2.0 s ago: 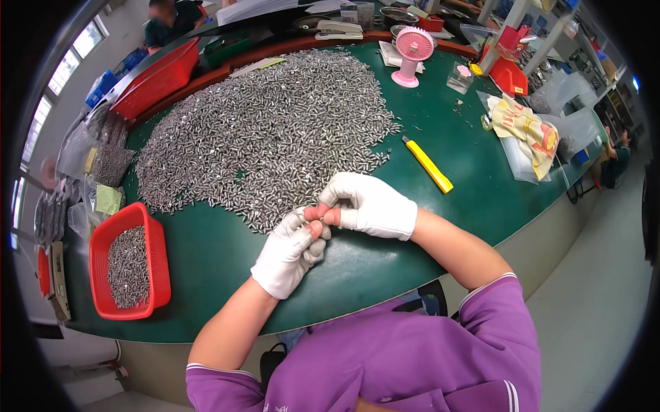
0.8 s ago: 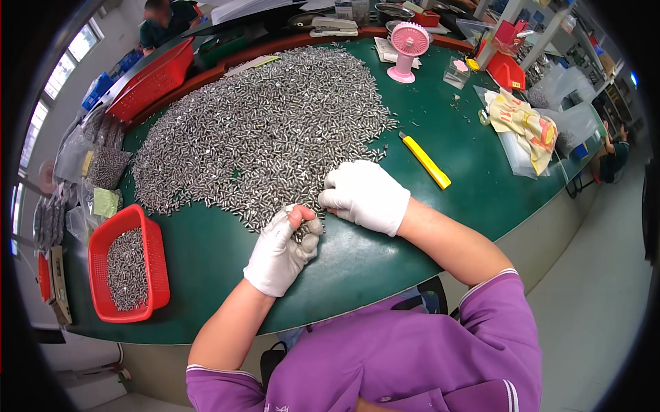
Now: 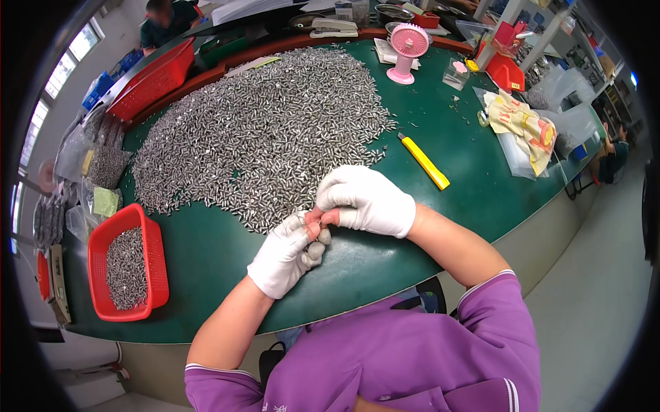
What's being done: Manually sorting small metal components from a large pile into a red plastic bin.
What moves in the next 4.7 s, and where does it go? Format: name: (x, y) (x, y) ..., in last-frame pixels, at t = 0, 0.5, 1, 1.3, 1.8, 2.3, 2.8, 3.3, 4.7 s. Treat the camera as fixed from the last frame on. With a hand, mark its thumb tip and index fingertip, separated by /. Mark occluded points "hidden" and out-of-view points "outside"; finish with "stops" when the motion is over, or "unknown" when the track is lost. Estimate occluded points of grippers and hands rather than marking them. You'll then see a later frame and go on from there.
left hand: (314, 222)/(319, 226) (299, 216)/(312, 222) (294, 212)/(312, 219) (293, 210)/(310, 218) (295, 212)/(309, 218) (295, 211)/(309, 216) (290, 209)/(305, 213) (289, 209)/(304, 212) (288, 208)/(299, 214)
right hand: (326, 224)/(324, 211) (343, 197)/(333, 193) (333, 202)/(331, 194) (364, 176)/(365, 174) (357, 189)/(348, 188) (375, 191)/(363, 190) (455, 229)/(409, 226) outside (341, 183)/(343, 180)

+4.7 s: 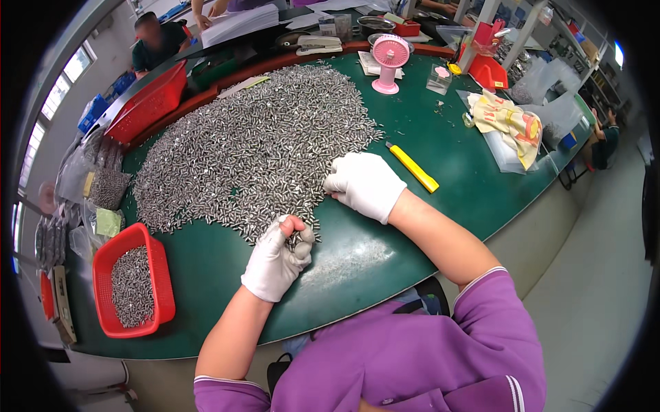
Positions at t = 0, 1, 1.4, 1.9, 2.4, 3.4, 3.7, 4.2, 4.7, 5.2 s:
left hand: (285, 220)/(296, 225) (298, 225)/(304, 224) (294, 224)/(305, 221) (286, 221)/(295, 216) (302, 228)/(304, 223) (302, 227)/(303, 223) (293, 224)/(302, 227) (281, 218)/(295, 222) (301, 227)/(302, 225) (288, 221)/(300, 225)
right hand: (335, 193)/(337, 191) (318, 196)/(316, 191) (328, 197)/(324, 192) (324, 223)/(325, 217) (311, 224)/(305, 217) (314, 223)/(312, 212) (319, 202)/(320, 196) (323, 222)/(321, 215) (313, 228)/(309, 215) (319, 212)/(315, 205)

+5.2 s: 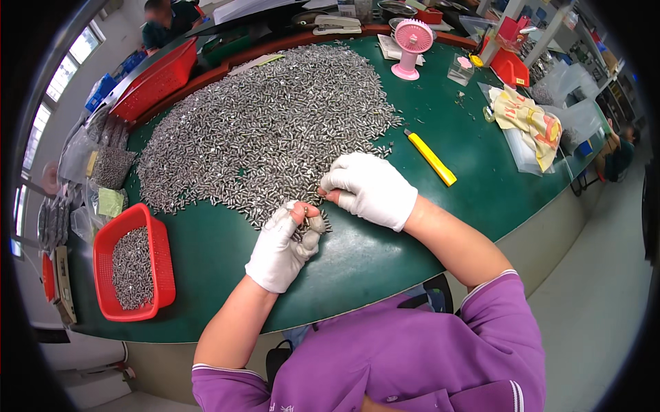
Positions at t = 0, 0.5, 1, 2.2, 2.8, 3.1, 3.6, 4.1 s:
left hand: (298, 207)/(310, 212) (293, 204)/(305, 208) (295, 204)/(305, 207) (285, 201)/(302, 206) stops
right hand: (330, 199)/(327, 191) (331, 211)/(334, 204) (331, 214)/(332, 205) (328, 212)/(326, 204) (338, 196)/(344, 191) (336, 202)/(330, 198) (345, 181)/(347, 176) (357, 195)/(358, 191)

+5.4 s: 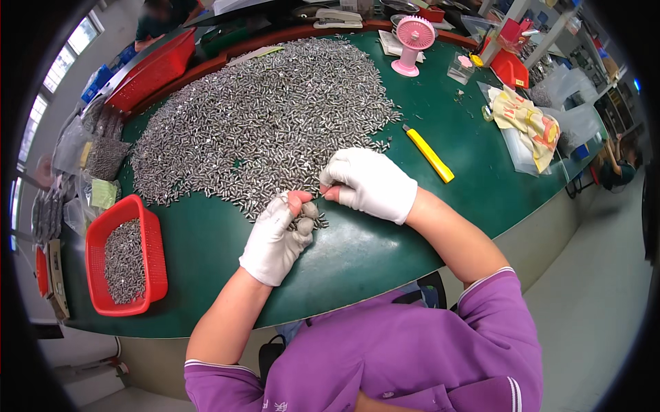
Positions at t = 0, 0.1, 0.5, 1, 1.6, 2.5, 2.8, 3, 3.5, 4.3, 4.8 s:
handful of small metal pins: (294, 222) (295, 223) (300, 226) (296, 223) (299, 226) (301, 231) (297, 227) (298, 228) (302, 234) hidden hidden
left hand: (293, 199)/(305, 198) (304, 205)/(311, 201) (301, 204)/(308, 208) (295, 199)/(303, 204) (297, 198)/(309, 209) (299, 203)/(310, 215) (295, 201)/(306, 214) (296, 202)/(307, 215) (303, 205)/(313, 218) (313, 208)/(318, 224) (305, 202)/(313, 220)
right hand: (332, 197)/(332, 188) (328, 204)/(328, 192) (330, 191)/(331, 182) (325, 202)/(322, 189) (319, 201)/(321, 191) (327, 215)/(321, 208) (332, 197)/(333, 187) (327, 201)/(324, 192) (325, 212)/(322, 204) (325, 198)/(326, 194) (324, 210)/(322, 200)

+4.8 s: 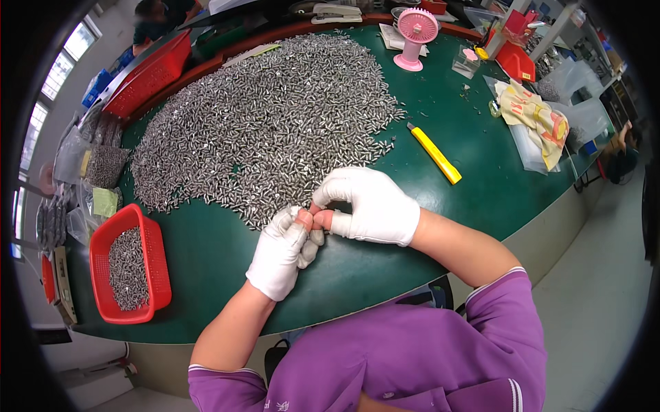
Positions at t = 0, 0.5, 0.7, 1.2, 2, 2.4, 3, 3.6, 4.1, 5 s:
handful of small metal pins: hidden (301, 240) (302, 240) (302, 241) (304, 242) (299, 238) (303, 240) (287, 220) (288, 229) (298, 234)
left hand: (304, 209)/(314, 227) (302, 209)/(312, 224) (304, 210)/(312, 225) (305, 211)/(314, 226) (304, 212)/(314, 225) (298, 210)/(310, 225) (301, 212)/(313, 223) (275, 204)/(287, 200) (282, 205)/(291, 204) (299, 210)/(308, 212)
right hand: (324, 216)/(322, 205) (330, 201)/(327, 194) (322, 214)/(321, 203) (333, 208)/(327, 201) (325, 218)/(322, 209) (333, 198)/(330, 190) (321, 218)/(315, 207) (333, 230)/(331, 220) (334, 210)/(335, 202) (331, 212)/(327, 200)

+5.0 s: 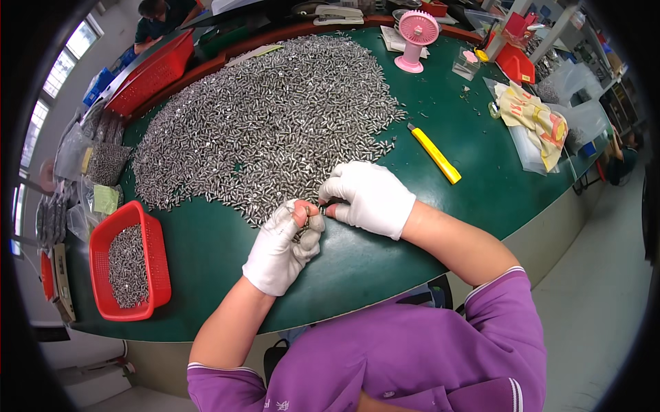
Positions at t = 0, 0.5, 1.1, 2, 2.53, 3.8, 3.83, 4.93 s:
left hand: (301, 208)/(310, 209) (291, 204)/(304, 202) (297, 208)/(300, 207) (299, 208)/(311, 213) (313, 215)/(317, 209) (311, 212)/(314, 213) (314, 214)/(316, 216) (308, 214)/(314, 209)
right hand: (332, 211)/(328, 199) (332, 210)/(330, 202) (329, 216)/(328, 206) (337, 202)/(334, 196) (320, 213)/(315, 203) (322, 212)/(319, 202) (322, 215)/(317, 203) (321, 213)/(318, 198)

